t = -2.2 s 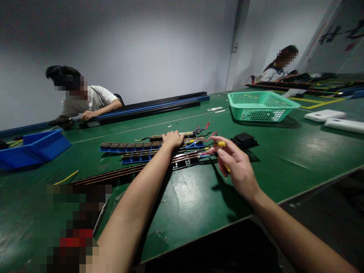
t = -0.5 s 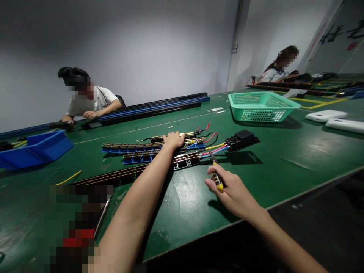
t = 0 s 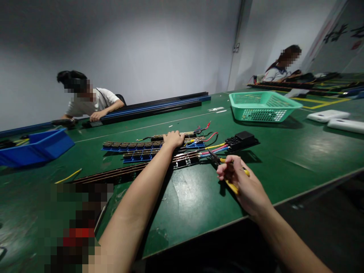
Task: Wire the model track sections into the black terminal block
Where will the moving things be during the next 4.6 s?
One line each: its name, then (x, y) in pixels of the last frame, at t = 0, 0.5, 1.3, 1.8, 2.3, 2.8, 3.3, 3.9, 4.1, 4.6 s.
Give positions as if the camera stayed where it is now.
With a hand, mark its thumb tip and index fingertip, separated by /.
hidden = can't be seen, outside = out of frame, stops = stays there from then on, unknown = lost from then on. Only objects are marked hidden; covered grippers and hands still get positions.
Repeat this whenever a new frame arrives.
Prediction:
yellow-handled pliers: (226, 170) (225, 177) (190, 145) (193, 146) (205, 133) (220, 127) (209, 134) (219, 123) (218, 115) (195, 139)
right hand: (235, 156)/(227, 162) (217, 186)/(218, 171) (184, 144)/(186, 153) (186, 147)/(185, 149) (200, 136)/(200, 127) (217, 120)/(217, 117) (205, 130)/(204, 132) (220, 116)/(216, 114) (217, 109)/(215, 106) (190, 141)/(192, 141)

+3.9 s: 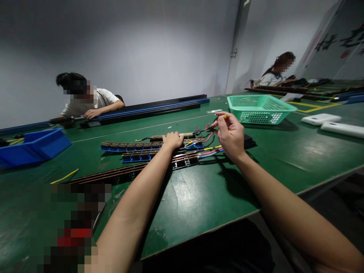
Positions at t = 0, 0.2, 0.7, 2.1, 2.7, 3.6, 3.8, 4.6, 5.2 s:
yellow-handled pliers: (218, 124) (217, 117) (194, 140) (223, 166) (207, 165) (221, 172) (220, 185) (201, 143) (212, 121)
black terminal block with wires: (249, 142) (249, 142) (249, 142) (249, 142) (236, 135) (239, 144) stops
right hand: (219, 117)/(216, 115) (216, 110)/(215, 108) (190, 142)/(192, 141) (217, 171)/(214, 153) (206, 182)/(190, 178) (213, 174)/(212, 175) (210, 193)/(209, 190) (195, 143)/(202, 149) (211, 105)/(208, 114)

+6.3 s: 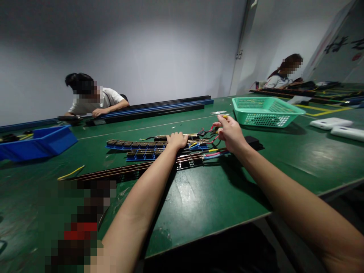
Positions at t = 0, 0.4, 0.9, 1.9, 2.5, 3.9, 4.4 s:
yellow-handled pliers: (221, 127) (225, 155) (234, 166) (232, 167) (231, 166) (201, 148) (192, 154)
right hand: (217, 114)/(218, 117) (220, 161)/(221, 148) (226, 176)/(229, 156) (232, 149)/(231, 161) (223, 176)/(224, 161) (198, 149)/(198, 146) (185, 171)/(185, 170)

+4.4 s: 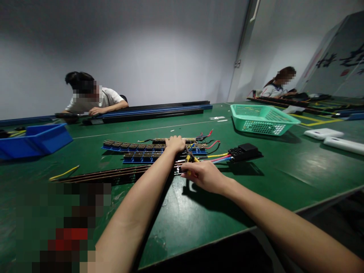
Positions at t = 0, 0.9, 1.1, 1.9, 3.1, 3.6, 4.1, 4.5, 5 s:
yellow-handled pliers: (191, 159) (226, 141) (228, 140) (217, 140) (208, 137) (232, 141) (239, 171) (216, 171) (228, 173)
black terminal block with wires: (245, 152) (245, 152) (245, 152) (245, 152) (245, 152) (245, 152) (245, 152) (238, 142) (239, 151)
right hand: (183, 176)/(183, 175) (230, 126)/(227, 129) (229, 129)/(228, 128) (211, 137)/(212, 135) (203, 129)/(203, 132) (222, 147)/(231, 127) (237, 175)/(243, 155) (213, 192)/(199, 188) (220, 171)/(226, 182)

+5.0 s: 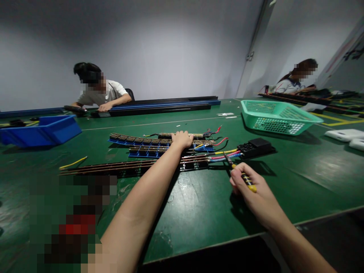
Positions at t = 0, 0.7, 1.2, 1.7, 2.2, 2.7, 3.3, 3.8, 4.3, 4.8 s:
yellow-handled pliers: (239, 173) (236, 182) (207, 150) (195, 162) (211, 144) (237, 133) (224, 138) (229, 124) (218, 130) (223, 130)
right hand: (231, 171)/(237, 182) (232, 189)/(225, 176) (199, 147)/(196, 150) (191, 164)/(191, 167) (208, 133)/(206, 138) (236, 119)/(233, 122) (216, 129)/(214, 137) (233, 107)/(225, 114) (215, 120)/(212, 126) (227, 113)/(219, 122)

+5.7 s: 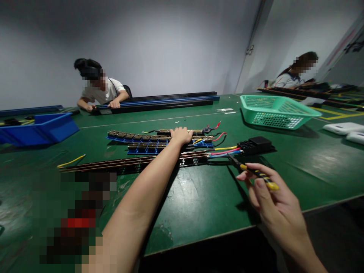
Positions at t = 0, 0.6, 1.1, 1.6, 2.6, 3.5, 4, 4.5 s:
yellow-handled pliers: (254, 174) (257, 173) (220, 164) (252, 171) (228, 163) (229, 157) (199, 144) (204, 142)
right hand: (254, 180)/(248, 167) (264, 173)/(254, 160) (211, 178)/(213, 182) (249, 176)/(244, 164) (216, 165)/(220, 168) (225, 146)/(211, 146) (190, 141)/(190, 150) (195, 140)/(193, 146)

